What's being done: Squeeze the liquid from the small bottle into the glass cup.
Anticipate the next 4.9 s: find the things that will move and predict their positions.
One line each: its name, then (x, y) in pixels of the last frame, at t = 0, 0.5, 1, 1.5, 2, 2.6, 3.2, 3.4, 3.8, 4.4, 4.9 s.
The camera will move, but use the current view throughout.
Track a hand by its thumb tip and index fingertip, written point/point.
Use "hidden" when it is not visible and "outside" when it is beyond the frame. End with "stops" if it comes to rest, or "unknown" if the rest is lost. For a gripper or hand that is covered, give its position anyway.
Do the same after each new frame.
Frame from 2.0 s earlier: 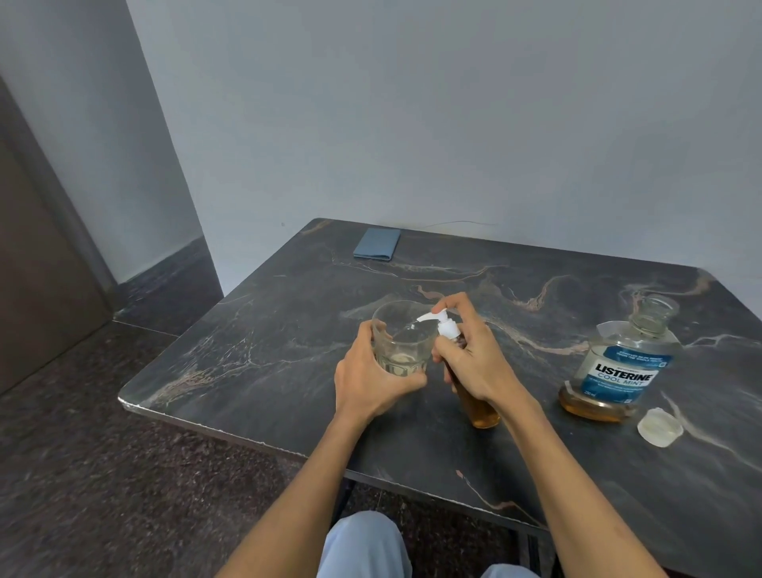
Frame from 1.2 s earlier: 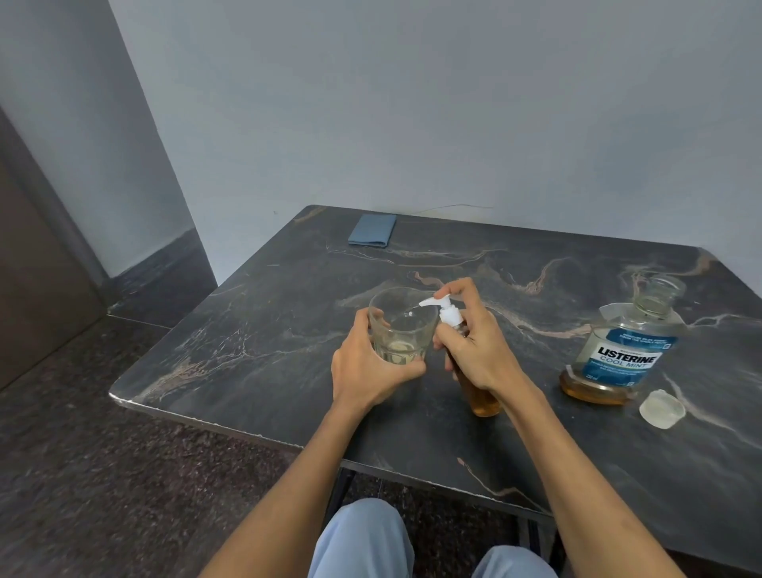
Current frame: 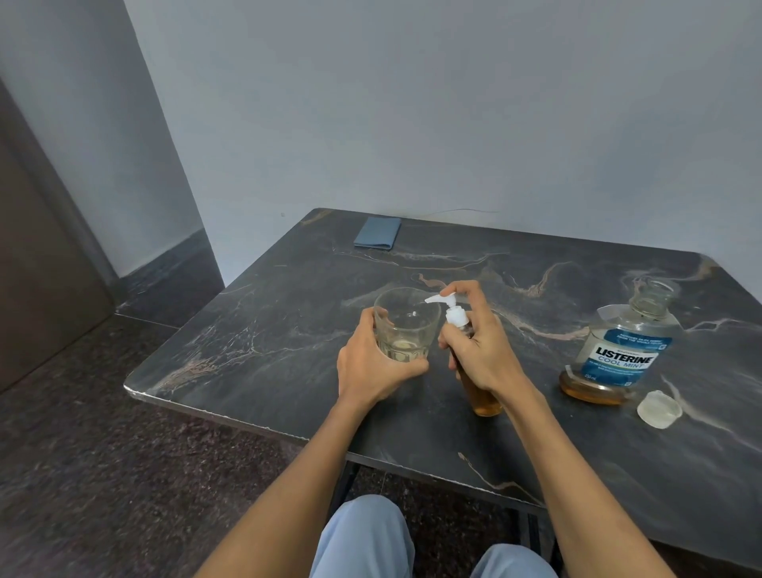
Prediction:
clear glass cup: (406, 327) (405, 326) (406, 327) (407, 331) (408, 334) (409, 333) (407, 335) (406, 338) (405, 339) (404, 335) (421, 230)
small amber pump bottle: (473, 366) (469, 368) (478, 363) (493, 377) (490, 342) (488, 342) (493, 343) (494, 343) (494, 344) (495, 342) (517, 234)
left hand: (429, 361)/(392, 318) (429, 361)/(392, 319) (428, 360)/(391, 317) (432, 362)/(393, 321) (431, 367)/(393, 326) (431, 367)/(397, 327) (427, 370)/(392, 330) (427, 372)/(388, 332) (428, 377)/(388, 334) (427, 376)/(392, 331) (438, 261)/(406, 237)
right hand: (448, 329)/(441, 293) (442, 329)/(434, 300) (453, 330)/(461, 278) (470, 378)/(508, 309) (460, 352)/(517, 292) (463, 359)/(482, 337) (478, 366)/(494, 336) (483, 365)/(502, 334) (484, 366)/(503, 334) (482, 363)/(501, 334) (502, 252)/(522, 237)

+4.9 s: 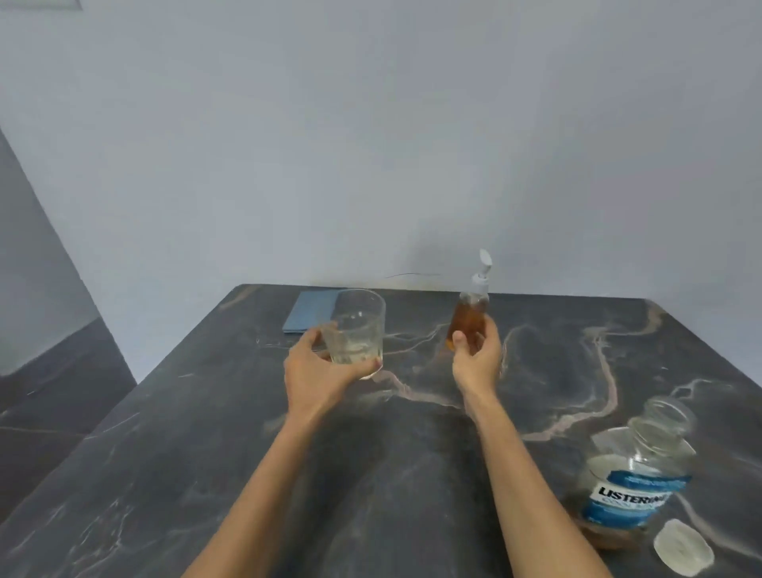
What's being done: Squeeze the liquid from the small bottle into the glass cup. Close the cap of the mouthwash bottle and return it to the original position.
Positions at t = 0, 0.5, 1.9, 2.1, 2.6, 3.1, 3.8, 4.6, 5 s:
clear glass cup: (355, 330) (368, 285) (373, 290) stops
small amber pump bottle: (469, 312) (467, 277) (458, 290) stops
Listerine mouthwash bottle: (629, 486) (629, 486) (629, 486) (629, 486) (629, 486) (629, 486) (629, 486) (611, 473) (611, 476)
translucent white bottle cap: (683, 547) (683, 547) (683, 547) (683, 547) (683, 547) (683, 547) (683, 547) (675, 537) (710, 568)
left hand: (381, 365)/(340, 331) (387, 306)/(358, 289) (389, 304)/(358, 287) (389, 305)/(361, 289) (382, 326)/(336, 299) (371, 271)/(339, 239) (693, 392)/(592, 279) (647, 537)/(607, 466) (635, 532)/(609, 472)
right hand: (456, 333)/(475, 313) (463, 293)/(471, 276) (461, 306)/(460, 290) (456, 306)/(454, 291) (463, 310)/(479, 294) (449, 325)/(455, 271) outside (663, 551)/(710, 489) (675, 569)/(721, 541)

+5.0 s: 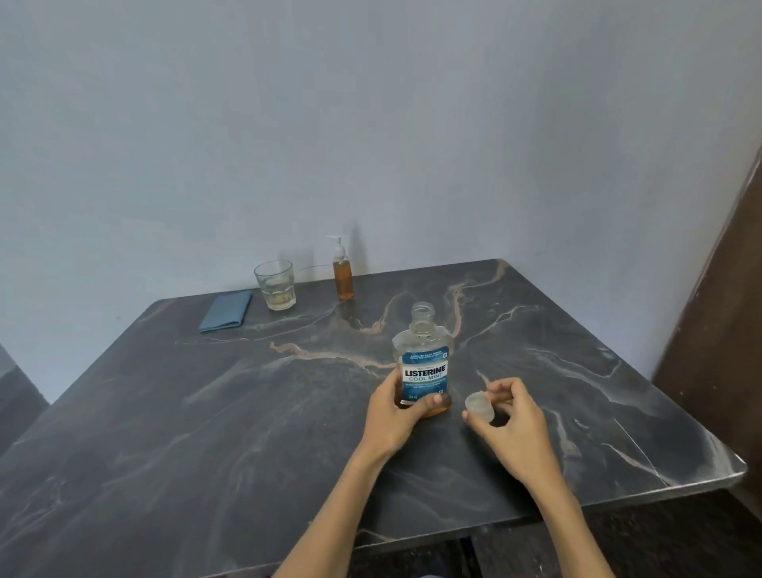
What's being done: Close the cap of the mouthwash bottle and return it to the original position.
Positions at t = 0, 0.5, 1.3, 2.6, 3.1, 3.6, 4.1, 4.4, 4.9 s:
translucent white bottle cap: (480, 406) (472, 326) (424, 304) (422, 311) (420, 311) (418, 311) (423, 312) (421, 305) (421, 316)
right hand: (463, 414)/(485, 389) (458, 346)/(461, 314) (433, 303)/(397, 294) (420, 299)/(399, 298) (427, 314)/(401, 306) (420, 313)/(397, 301) (421, 336)/(397, 315) (427, 314)/(401, 316) (385, 316)/(405, 291)

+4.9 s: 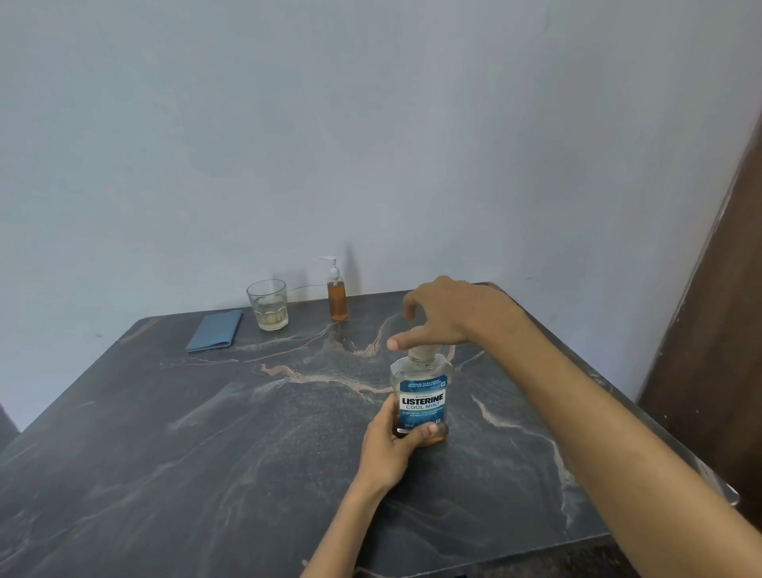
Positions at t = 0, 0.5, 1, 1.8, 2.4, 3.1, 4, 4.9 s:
Listerine mouthwash bottle: (421, 394) (419, 395) (420, 395) (420, 394) (421, 396) (405, 277) stops
translucent white bottle cap: (421, 343) (420, 339) (421, 341) (420, 338) (422, 341) (405, 238) (401, 245) (401, 246)
left hand: (433, 426)/(418, 393) (432, 426)/(419, 394) (434, 425)/(420, 393) (415, 448)/(394, 414) (406, 441)/(396, 419) (392, 306)/(386, 297) (392, 303)/(385, 297) (344, 304)/(336, 293)
right hand: (386, 342)/(405, 316) (398, 342)/(404, 304) (433, 428)/(436, 399) (445, 435)/(444, 416) (446, 433)/(448, 414) (421, 305)/(423, 295) (416, 304)/(418, 292) (402, 318)/(419, 292)

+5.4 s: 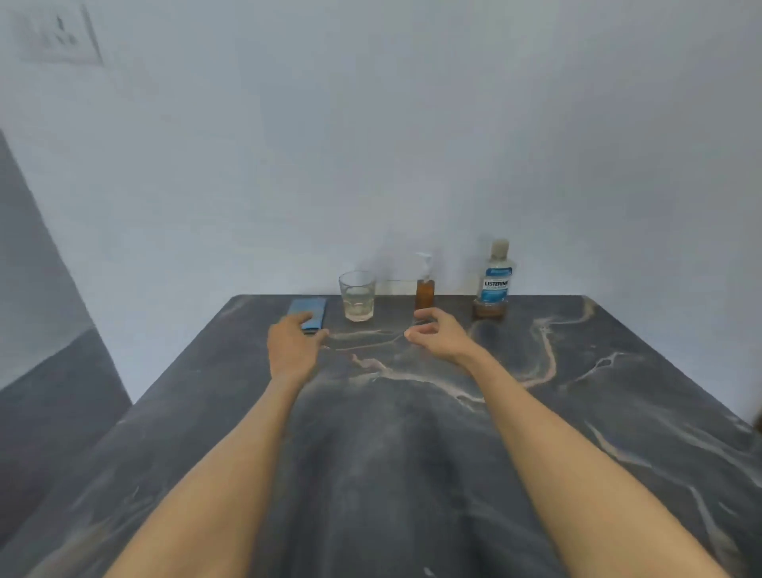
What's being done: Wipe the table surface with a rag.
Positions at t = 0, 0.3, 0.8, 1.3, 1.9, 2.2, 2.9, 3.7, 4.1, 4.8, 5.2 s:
folded blue rag: (307, 313) (307, 313) (305, 310) (288, 349) (249, 507) (256, 514) (237, 518) (198, 532) (185, 554) (254, 521) (440, 434)
left hand: (329, 329)/(309, 314) (291, 339)/(273, 328) (294, 319)/(297, 316) (275, 365)/(278, 370) (222, 548)/(226, 540) (202, 551)/(219, 546) outside/(58, 557) outside/(37, 571) (120, 549)/(129, 522) (200, 521)/(196, 497) (248, 506)/(238, 480)
right hand: (405, 334)/(416, 315) (328, 338)/(335, 325) (300, 318)/(299, 312) (283, 368)/(281, 351) (242, 567)/(237, 499) (224, 548)/(259, 496) (211, 538)/(219, 479) (164, 565)/(162, 511) outside/(150, 548) (228, 557)/(222, 510) (416, 448)/(422, 415)

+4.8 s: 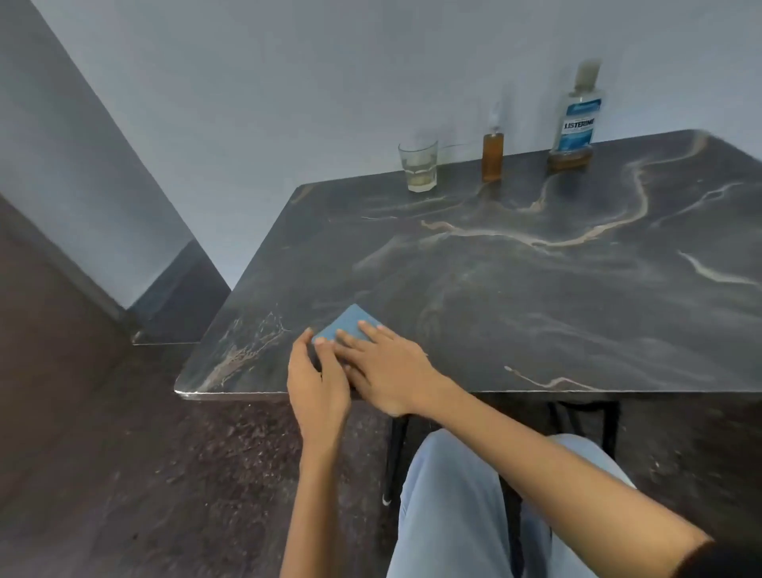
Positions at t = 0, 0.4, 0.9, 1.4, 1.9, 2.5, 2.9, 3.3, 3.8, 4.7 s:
folded blue rag: (357, 340) (515, 274) (518, 347) (468, 314) (631, 271) outside (715, 348) outside outside outside
left hand: (317, 336)/(309, 324) (351, 325)/(338, 312) (380, 320)/(362, 305) (391, 320)/(380, 309) (424, 314)/(420, 304) (485, 299)/(482, 293) (524, 300)/(522, 293) (598, 292)/(591, 287) (605, 294)/(594, 289) (579, 275)/(575, 266)
right hand: (343, 361)/(331, 335) (492, 286)/(496, 261) (490, 362)/(483, 321) (448, 323)/(442, 293) (603, 268)/(610, 246) (746, 276)/(750, 256) (687, 348)/(667, 310) outside/(751, 262) outside outside

